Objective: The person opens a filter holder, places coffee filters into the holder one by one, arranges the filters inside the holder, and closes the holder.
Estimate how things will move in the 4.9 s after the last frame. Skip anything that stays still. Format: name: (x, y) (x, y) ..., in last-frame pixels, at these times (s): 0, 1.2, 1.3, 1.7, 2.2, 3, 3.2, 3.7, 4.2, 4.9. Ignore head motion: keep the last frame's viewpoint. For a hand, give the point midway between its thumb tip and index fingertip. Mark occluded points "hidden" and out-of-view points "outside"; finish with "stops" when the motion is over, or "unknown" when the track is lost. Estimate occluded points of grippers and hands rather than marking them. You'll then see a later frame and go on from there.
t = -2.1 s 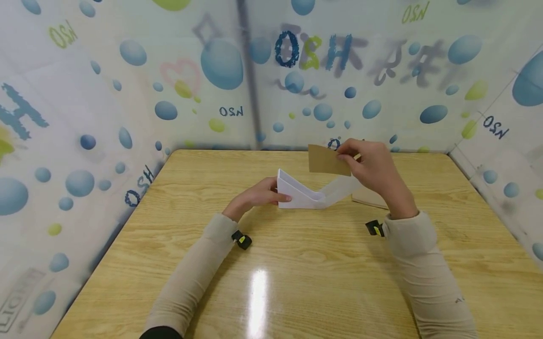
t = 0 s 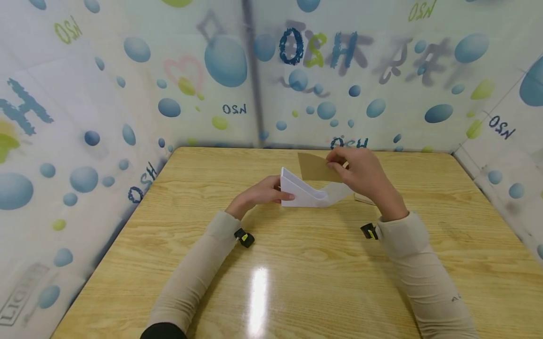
brown paper coffee filter: (319, 169) (311, 175) (311, 176) (308, 178) (305, 180) (304, 182) (305, 183) (305, 184) stops
right hand: (324, 165) (315, 170) (314, 171) (312, 174) (309, 176) (307, 179) (307, 179) (306, 180) (306, 183) (303, 187)

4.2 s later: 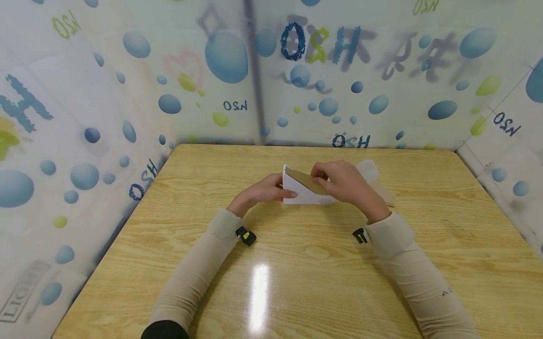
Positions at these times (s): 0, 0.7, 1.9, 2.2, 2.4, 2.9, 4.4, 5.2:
right hand: (307, 180) (305, 185) (300, 184) (304, 178) (307, 174) (319, 167) (307, 183) (306, 184)

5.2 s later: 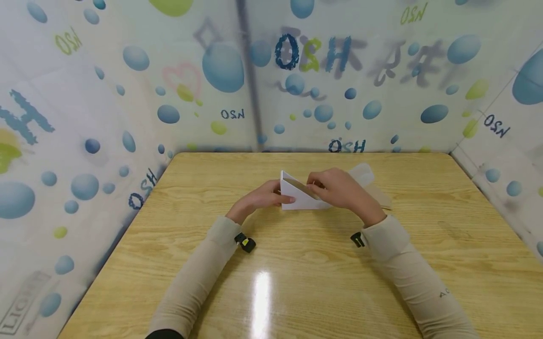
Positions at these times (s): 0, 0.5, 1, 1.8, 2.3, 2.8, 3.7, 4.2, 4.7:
right hand: (303, 188) (303, 188) (306, 186) (331, 165) (359, 153) (375, 159) (370, 189) stops

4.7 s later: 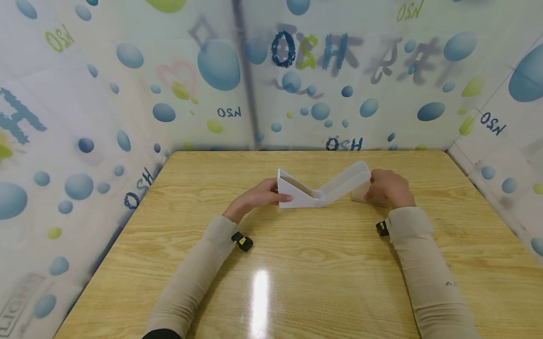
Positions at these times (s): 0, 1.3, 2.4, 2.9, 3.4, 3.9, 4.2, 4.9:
brown paper coffee filter: (369, 192) (371, 185) (379, 157) (377, 149) (375, 145) (365, 144) (360, 145) (349, 150)
right hand: (365, 190) (375, 175) (389, 155) (387, 148) (387, 142) (376, 142) (371, 142) (360, 146)

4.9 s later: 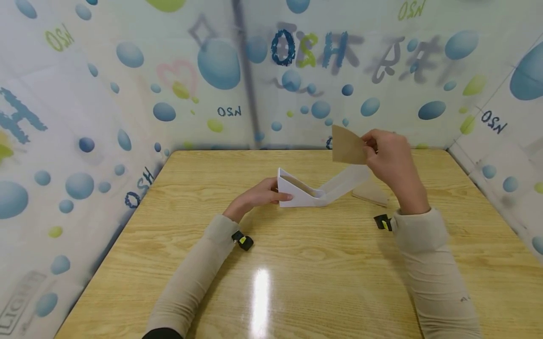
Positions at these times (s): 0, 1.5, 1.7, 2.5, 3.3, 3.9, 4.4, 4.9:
brown paper coffee filter: (349, 147) (331, 157) (329, 158) (321, 167) (314, 173) (309, 177) stops
right hand: (360, 144) (341, 152) (339, 154) (330, 162) (322, 167) (315, 171) stops

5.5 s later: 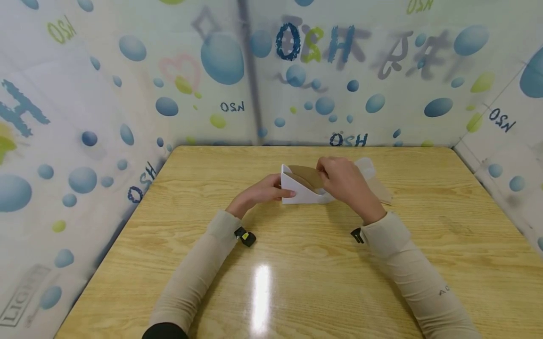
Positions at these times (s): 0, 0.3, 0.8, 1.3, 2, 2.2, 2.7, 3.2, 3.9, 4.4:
brown paper coffee filter: (309, 177) (308, 176) (310, 173) (318, 162) (308, 174) (306, 176) (303, 179) stops
right hand: (314, 172) (314, 173) (317, 168) (326, 159) (314, 169) (312, 172) (309, 177) (306, 180) (304, 184) (302, 187)

